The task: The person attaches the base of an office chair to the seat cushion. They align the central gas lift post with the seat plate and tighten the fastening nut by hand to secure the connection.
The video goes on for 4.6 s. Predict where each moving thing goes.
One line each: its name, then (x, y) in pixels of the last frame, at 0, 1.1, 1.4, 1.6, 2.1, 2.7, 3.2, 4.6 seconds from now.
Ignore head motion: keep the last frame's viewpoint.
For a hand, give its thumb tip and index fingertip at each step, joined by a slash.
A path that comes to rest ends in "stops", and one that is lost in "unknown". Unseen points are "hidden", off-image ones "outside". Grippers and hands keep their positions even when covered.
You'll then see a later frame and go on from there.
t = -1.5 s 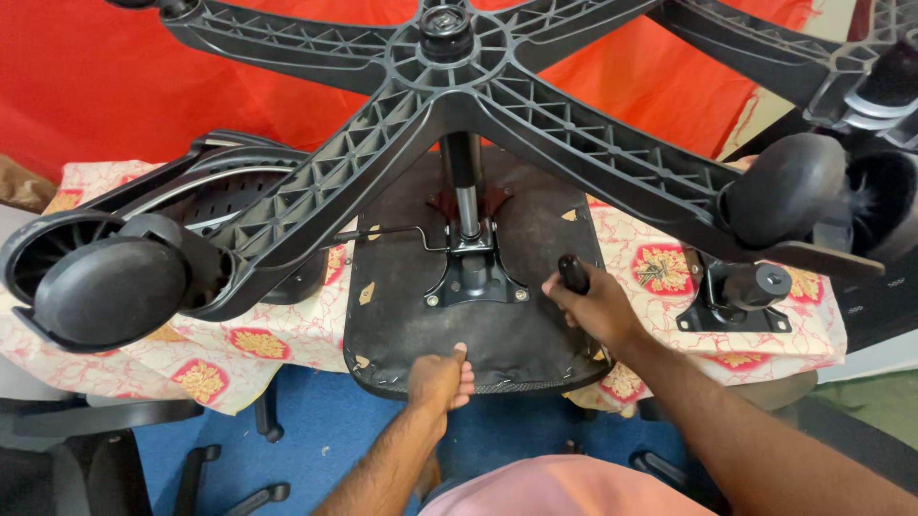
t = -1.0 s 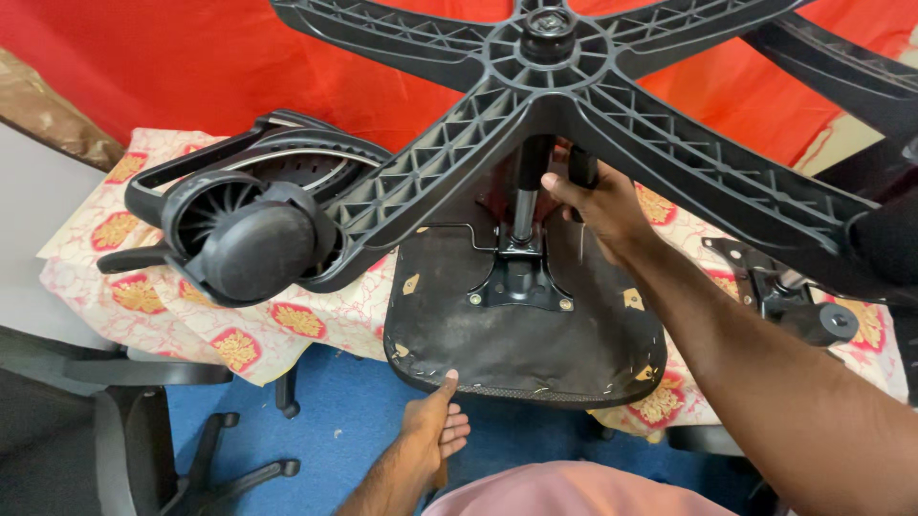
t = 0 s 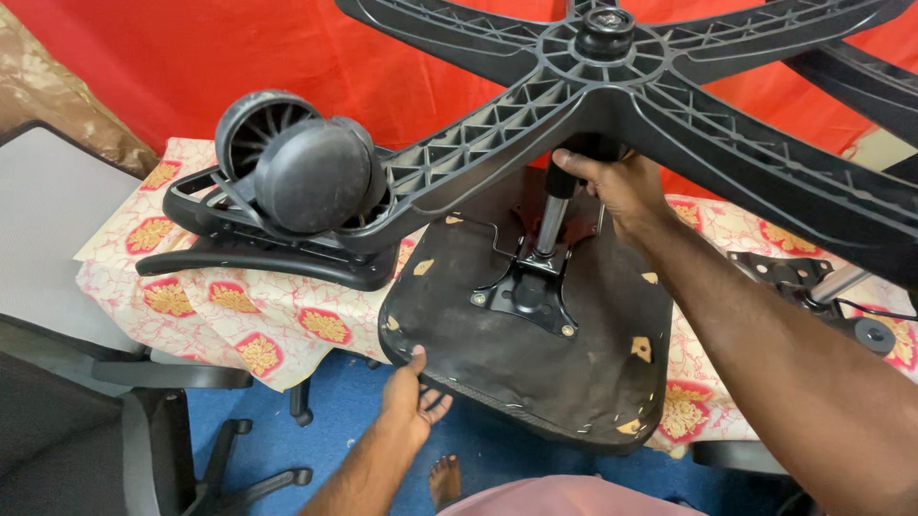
black office chair seat with five-leg wheeled base: (551, 229) (565, 220) (572, 222) (570, 220) (573, 220) (578, 220) (575, 223) (583, 223)
black-handled screwdriver: (602, 193) (628, 178) (635, 184) (634, 183) (637, 187) (639, 189) (633, 194) (639, 322)
left hand: (420, 352)/(427, 360) (386, 295)/(390, 296) (428, 352)/(433, 362) (362, 297)/(376, 306) (470, 330)/(471, 323) (445, 346)/(446, 345) (437, 342)/(438, 343) (525, 324)/(525, 295)
right hand: (558, 158)/(576, 148) (594, 126)/(612, 117) (589, 139)/(612, 117) (594, 136)/(613, 122) (601, 136)/(628, 118) (598, 140)/(623, 117) (595, 144)/(615, 128) (622, 336)/(635, 314)

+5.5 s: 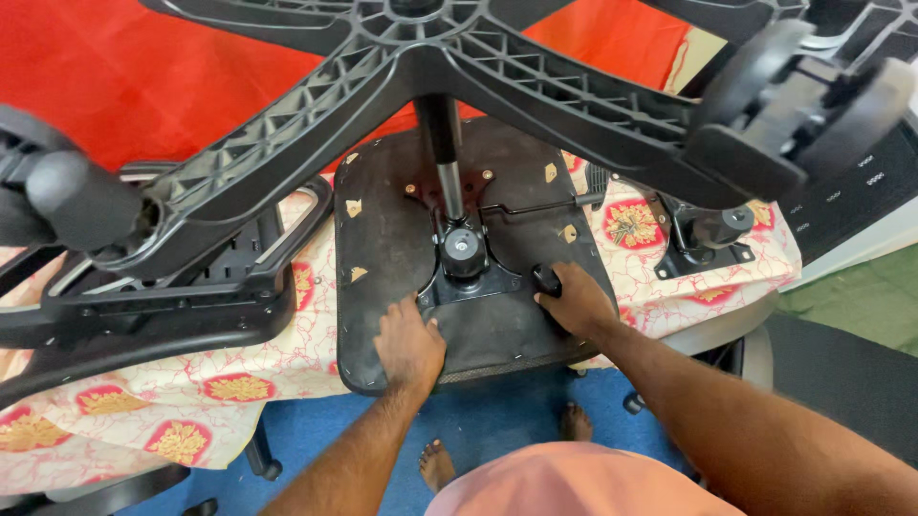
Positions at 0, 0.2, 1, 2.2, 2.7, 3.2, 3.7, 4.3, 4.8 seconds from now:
black office chair seat with five-leg wheeled base: (452, 193) (453, 198) (480, 203) stops
black-handled screwdriver: (548, 282) (572, 285) (684, 290) (642, 310) (597, 337) (605, 311) (601, 268) (580, 265) (582, 265)
small metal screw: hidden hidden (648, 257) (597, 265) (553, 298) (533, 306) (536, 306) (536, 301) (537, 298)
left hand: (436, 324)/(414, 293) (481, 336)/(471, 312) (644, 294)/(638, 280) (599, 269)/(588, 264) (551, 294)/(554, 294) (530, 308)/(534, 302) (532, 303)/(532, 302) (535, 297)/(526, 303) (534, 296)/(523, 303)
right hand: (538, 297)/(550, 276) (561, 297)/(578, 288) (656, 252)/(667, 248) (602, 270)/(601, 264) (563, 299)/(559, 295) (593, 275)/(597, 265) (602, 237)/(603, 224) (579, 237)/(581, 224) (585, 239)/(585, 223)

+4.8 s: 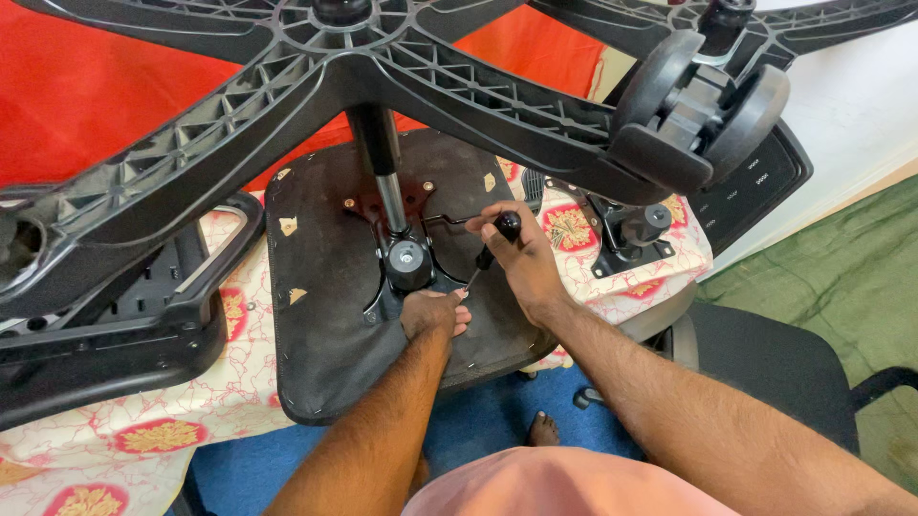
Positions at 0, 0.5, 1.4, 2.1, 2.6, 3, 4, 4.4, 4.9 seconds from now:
left hand: (461, 293)/(452, 300) (463, 294)/(455, 302) (462, 295)/(454, 304) (462, 294)/(455, 303) (465, 295)/(456, 303) (463, 296)/(454, 305) (475, 256)/(475, 231) (487, 268)/(468, 232) (476, 263)/(472, 228)
right hand: (486, 229)/(485, 214) (477, 232)/(477, 218) (469, 236)/(467, 223) (465, 235)/(468, 221) (449, 261)/(452, 240) (461, 250)/(452, 230) (481, 244)/(470, 213) (471, 248)/(487, 226) (473, 248)/(467, 230)

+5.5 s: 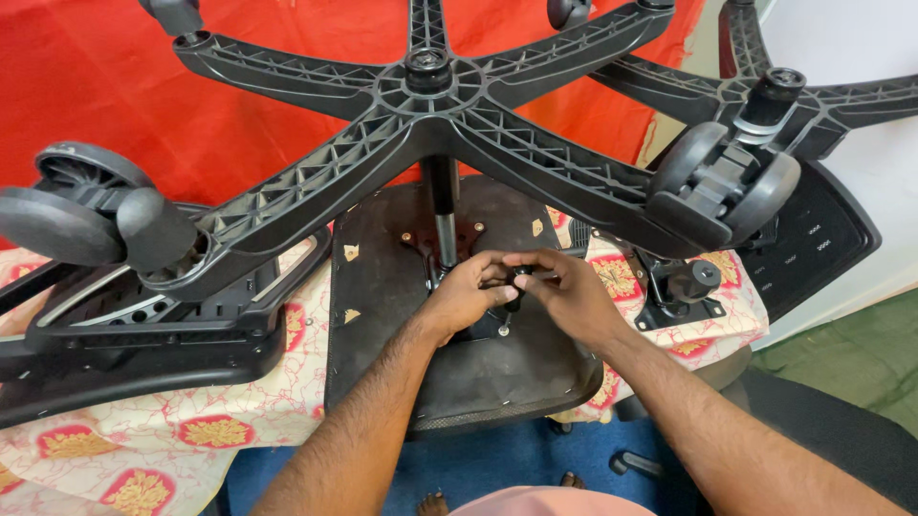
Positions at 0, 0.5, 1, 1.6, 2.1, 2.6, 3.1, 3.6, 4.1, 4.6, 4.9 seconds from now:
left hand: (513, 296)/(517, 261) (517, 297)/(515, 261) (513, 299)/(524, 268) (520, 302)/(521, 276) (521, 299)/(515, 269) (517, 299)/(518, 270) (516, 292)/(521, 282) (522, 308)/(517, 285) (523, 304)/(521, 273) (521, 298)/(527, 274) (522, 305)/(518, 274)
right hand: (520, 282)/(511, 265) (512, 282)/(513, 261) (502, 274)/(517, 263) (508, 282)/(523, 268) (509, 279)/(529, 268) (525, 283)/(519, 263) (523, 285)/(524, 274) (494, 281)/(530, 272) (515, 287)/(521, 268) (524, 282)/(508, 266) (503, 286)/(524, 272)

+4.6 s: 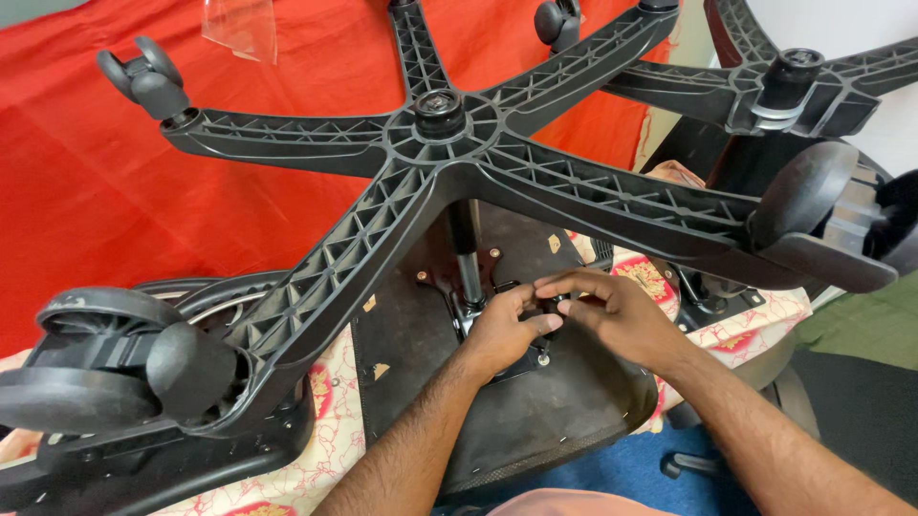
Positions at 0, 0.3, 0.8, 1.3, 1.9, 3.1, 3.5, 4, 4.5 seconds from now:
right hand: (564, 309)/(543, 293) (540, 314)/(559, 296) (564, 312)/(553, 291) (559, 313)/(545, 291) (549, 315)/(563, 297) (564, 309)/(558, 290) (562, 313)/(553, 292) (541, 317)/(565, 300) (562, 309)/(543, 291)

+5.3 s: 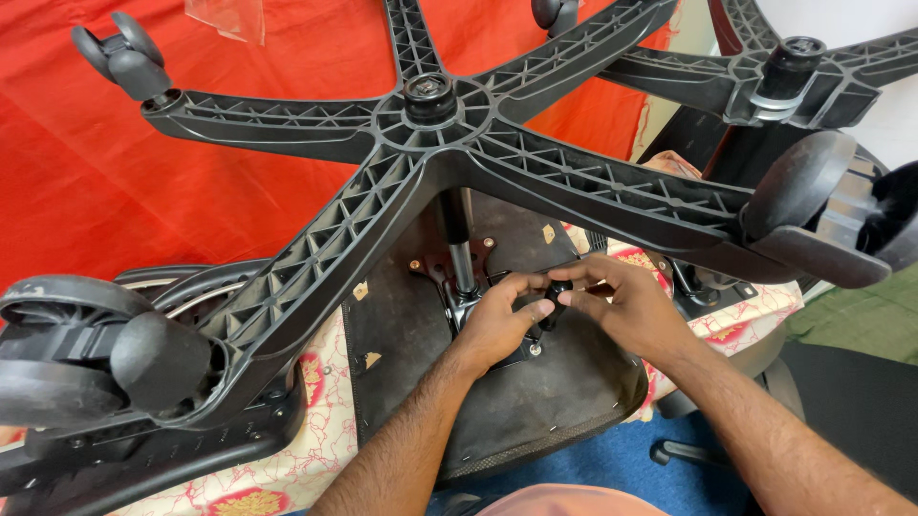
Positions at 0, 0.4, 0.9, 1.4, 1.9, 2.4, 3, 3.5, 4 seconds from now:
left hand: (553, 306)/(549, 281) (558, 323)/(545, 292) (560, 321)/(545, 284) (558, 321)/(548, 288) (556, 325)/(546, 296) (556, 313)/(551, 284) (557, 319)/(550, 288) (564, 327)/(553, 290) (557, 322)/(533, 283)
right hand: (563, 300)/(556, 279) (547, 306)/(570, 292) (548, 305)/(552, 283) (559, 305)/(540, 287) (538, 309)/(558, 291) (561, 305)/(547, 282) (558, 308)/(551, 285) (550, 308)/(565, 288) (551, 310)/(538, 286)

